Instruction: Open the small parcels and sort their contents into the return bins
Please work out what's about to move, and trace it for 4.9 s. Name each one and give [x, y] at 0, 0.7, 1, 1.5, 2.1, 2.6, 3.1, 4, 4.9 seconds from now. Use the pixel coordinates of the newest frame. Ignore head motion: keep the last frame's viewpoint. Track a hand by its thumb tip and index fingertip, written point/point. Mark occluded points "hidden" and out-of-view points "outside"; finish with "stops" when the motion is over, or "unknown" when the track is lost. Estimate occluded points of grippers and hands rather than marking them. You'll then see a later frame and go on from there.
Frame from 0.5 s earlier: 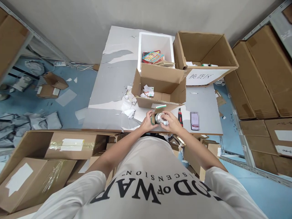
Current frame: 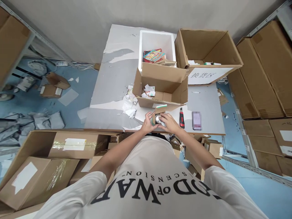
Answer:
green and white product box: [158, 117] [159, 120] [158, 120] [171, 119] [212, 33] [189, 54] [189, 58] stops
small brown cardboard parcel: [161, 90] [161, 90] [161, 90] [161, 90] [161, 90] [161, 90] [161, 90] [157, 97] [158, 108]
left hand: [159, 126]/[153, 114] [158, 125]/[156, 115] [157, 126]/[156, 114] [157, 132]/[154, 111] [153, 118]/[145, 108] [155, 100]/[140, 85] [149, 99]/[132, 85] [141, 110]/[141, 105] [140, 113]/[139, 111]
right hand: [159, 127]/[158, 120] [160, 128]/[159, 120] [159, 128]/[158, 119] [178, 126]/[175, 119] [220, 23]/[234, 15] [186, 53]/[193, 51] [187, 57]/[190, 56] [172, 115]/[172, 114] [179, 113]/[175, 114]

